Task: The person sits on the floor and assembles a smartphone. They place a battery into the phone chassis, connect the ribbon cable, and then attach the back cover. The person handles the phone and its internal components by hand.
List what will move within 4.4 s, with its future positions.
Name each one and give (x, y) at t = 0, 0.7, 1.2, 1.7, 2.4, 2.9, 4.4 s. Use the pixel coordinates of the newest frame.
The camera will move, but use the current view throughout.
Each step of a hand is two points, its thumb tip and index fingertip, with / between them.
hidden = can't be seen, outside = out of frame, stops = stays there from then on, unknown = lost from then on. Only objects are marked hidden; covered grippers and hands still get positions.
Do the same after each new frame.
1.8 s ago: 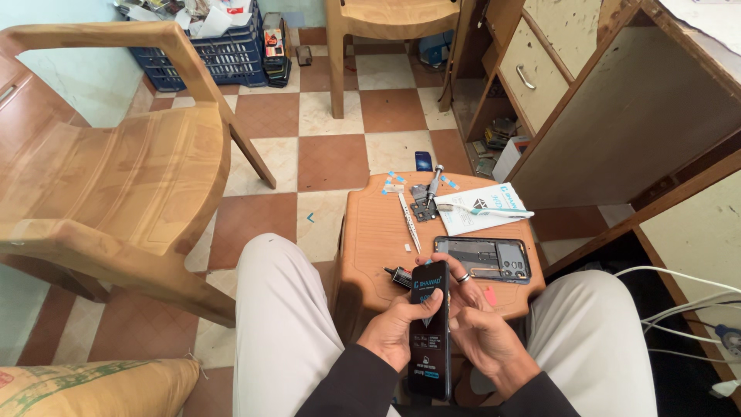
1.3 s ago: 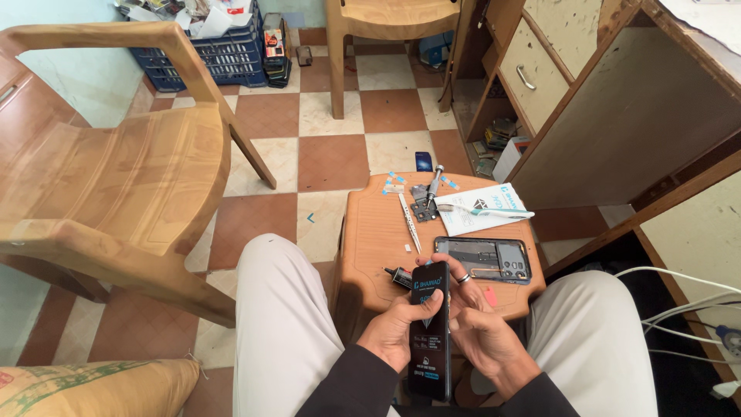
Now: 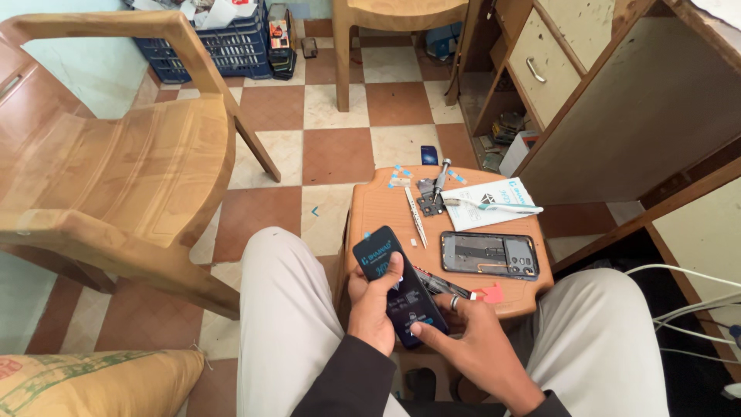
smartphone with exposed battery: (401, 287) (397, 281) (408, 275) (403, 274) (410, 275) (403, 276) (446, 295)
left hand: (398, 256)/(379, 260) (396, 255)/(382, 247) (421, 267)/(410, 255) (420, 266)/(412, 262) (431, 272)/(423, 262) (434, 276)/(425, 265) (462, 306)/(447, 279)
right hand: (416, 331)/(419, 316) (427, 305)/(427, 321) (445, 293)/(433, 310) (437, 295)/(424, 306) (443, 291)/(443, 325) (434, 295)/(432, 321) (466, 282)/(457, 284)

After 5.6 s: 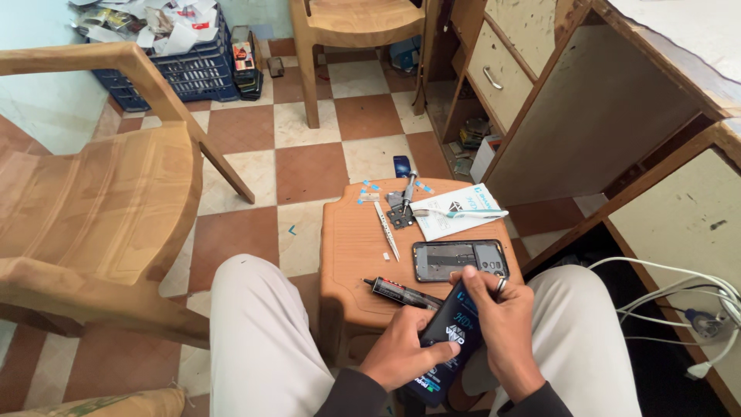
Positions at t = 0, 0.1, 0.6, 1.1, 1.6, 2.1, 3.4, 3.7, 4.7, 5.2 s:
smartphone with exposed battery: (452, 339) (452, 339) (444, 332) (447, 334) (438, 315) (387, 292) (390, 291) (380, 285) (363, 292) (379, 285)
left hand: (454, 350)/(447, 338) (455, 345)/(447, 329) (449, 335)/(431, 312) (454, 344)/(449, 337) (441, 324)/(442, 315) (391, 284)/(395, 284) (396, 290)/(394, 286) (392, 286)/(388, 284) (388, 301)/(353, 253) (395, 322)/(393, 257)
right hand: (468, 269)/(455, 280) (478, 265)/(453, 279) (441, 291)/(451, 270) (447, 285)/(454, 274) (434, 296)/(458, 249) (409, 323)/(419, 341) (414, 319)/(421, 325) (402, 332)/(404, 311) (416, 337)/(410, 322) (411, 320)/(413, 310)

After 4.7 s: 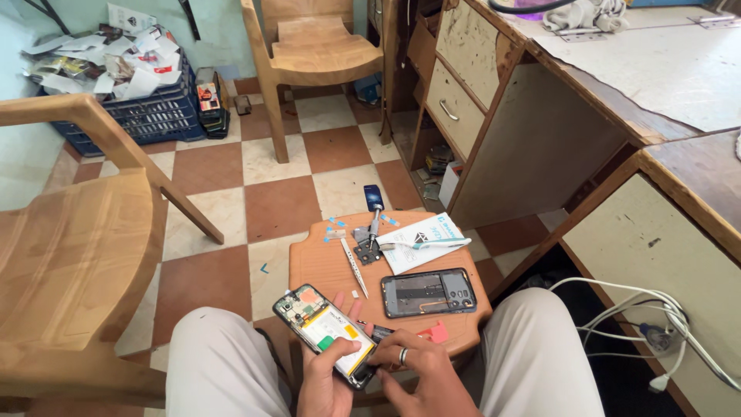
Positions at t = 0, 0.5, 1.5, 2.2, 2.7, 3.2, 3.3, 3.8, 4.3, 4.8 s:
smartphone with exposed battery: (328, 336) (342, 327) (338, 331) (343, 331) (345, 334) (347, 334) (350, 335) (356, 334) stops
black and grey motherboard cover plate: (366, 244) (366, 244) (366, 244) (363, 245) (347, 223) (352, 279) stops
dark phone rim frame: (428, 293) (428, 293) (428, 293) (428, 293) (428, 293) (428, 293) (428, 293) (435, 294) (431, 281) (466, 272)
left hand: (352, 343)/(318, 294) (360, 366)/(357, 296) (349, 362)/(345, 299) (353, 352)/(347, 304) (357, 351)/(349, 307) (359, 356)/(356, 307) (357, 353)/(357, 305) (364, 357)/(361, 303) (364, 359)/(366, 304) (366, 363)/(366, 301)
right hand: (382, 379)/(375, 364) (376, 362)/(378, 351) (372, 249)/(354, 222) (353, 233)/(349, 229) (347, 225)/(343, 219) (385, 288)/(381, 280) (429, 273)/(426, 265) (476, 291)/(483, 290) (478, 273)/(478, 279) (533, 269)/(523, 259)

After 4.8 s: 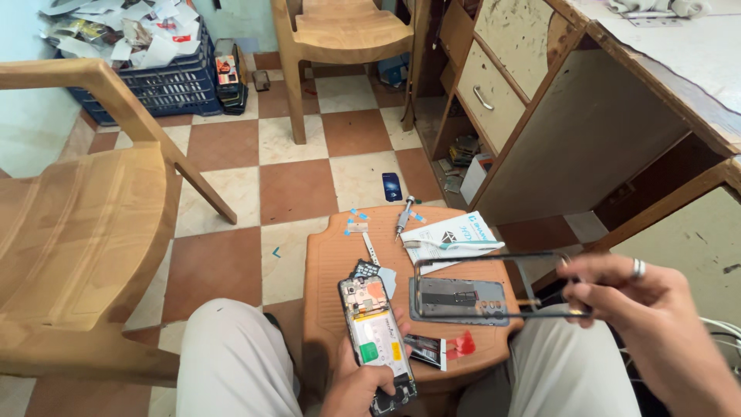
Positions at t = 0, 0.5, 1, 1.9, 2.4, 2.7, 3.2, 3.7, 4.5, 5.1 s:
smartphone with exposed battery: (376, 342) (384, 349) (393, 356) (435, 386) (437, 390) (440, 388) (438, 388) (437, 382) (462, 388) (465, 394)
dark phone rim frame: (500, 285) (520, 330) (563, 401) (448, 376) (446, 379) (445, 378) (423, 371) (441, 373) (468, 378) (472, 384)
left hand: (385, 379)/(387, 307) (391, 389)/(399, 318) (399, 402)/(402, 323) (439, 371)/(456, 338) (431, 370)/(446, 337) (430, 366)/(442, 334) (418, 350)/(442, 328) (425, 367)/(439, 326) (440, 373)/(436, 330) (446, 377)/(444, 335)
right hand: (587, 292)/(573, 278) (611, 381)/(604, 324) (606, 364)/(581, 347) (454, 321)/(457, 314) (445, 319)/(465, 315) (440, 314)/(462, 301) (467, 291)/(433, 263) (443, 334)/(466, 290) (451, 355)/(469, 312) (450, 356)/(468, 315)

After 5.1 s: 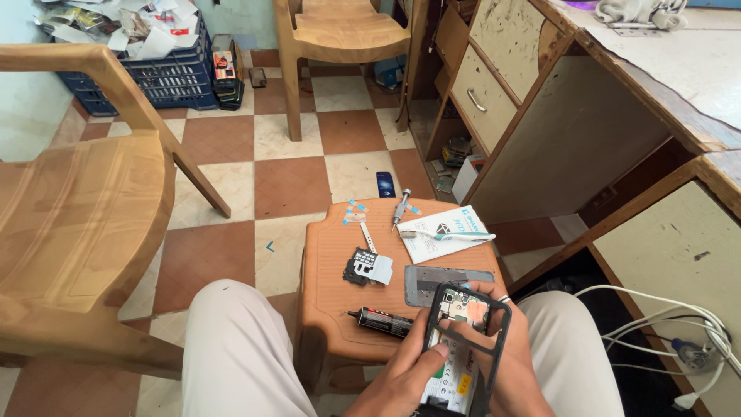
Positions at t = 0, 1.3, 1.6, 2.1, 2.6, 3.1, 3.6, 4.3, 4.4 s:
smartphone with exposed battery: (457, 358) (463, 362) (462, 363) (465, 364) (453, 351) (411, 326) (415, 321) (431, 336) (431, 338)
black and grey motherboard cover plate: (368, 268) (368, 268) (368, 268) (368, 268) (368, 268) (364, 261) (372, 270) (429, 296) (428, 300)
dark phone rim frame: (462, 358) (468, 360) (468, 362) (471, 362) (455, 351) (391, 329) (382, 324) (395, 331) (396, 334)
left hand: (441, 342)/(438, 309) (446, 349)/(441, 311) (447, 352)/(451, 312) (450, 353)/(458, 314) (436, 339)/(450, 309) (379, 308)/(407, 276) (382, 311)/(402, 282) (402, 327)/(414, 286) (404, 326)/(417, 287)
right hand: (444, 323)/(461, 288) (453, 325)/(465, 289) (452, 326)/(461, 291) (457, 330)/(466, 282) (442, 315)/(454, 279) (421, 270)/(418, 267) (417, 279)/(417, 271) (451, 290)/(461, 263) (443, 292)/(454, 268)

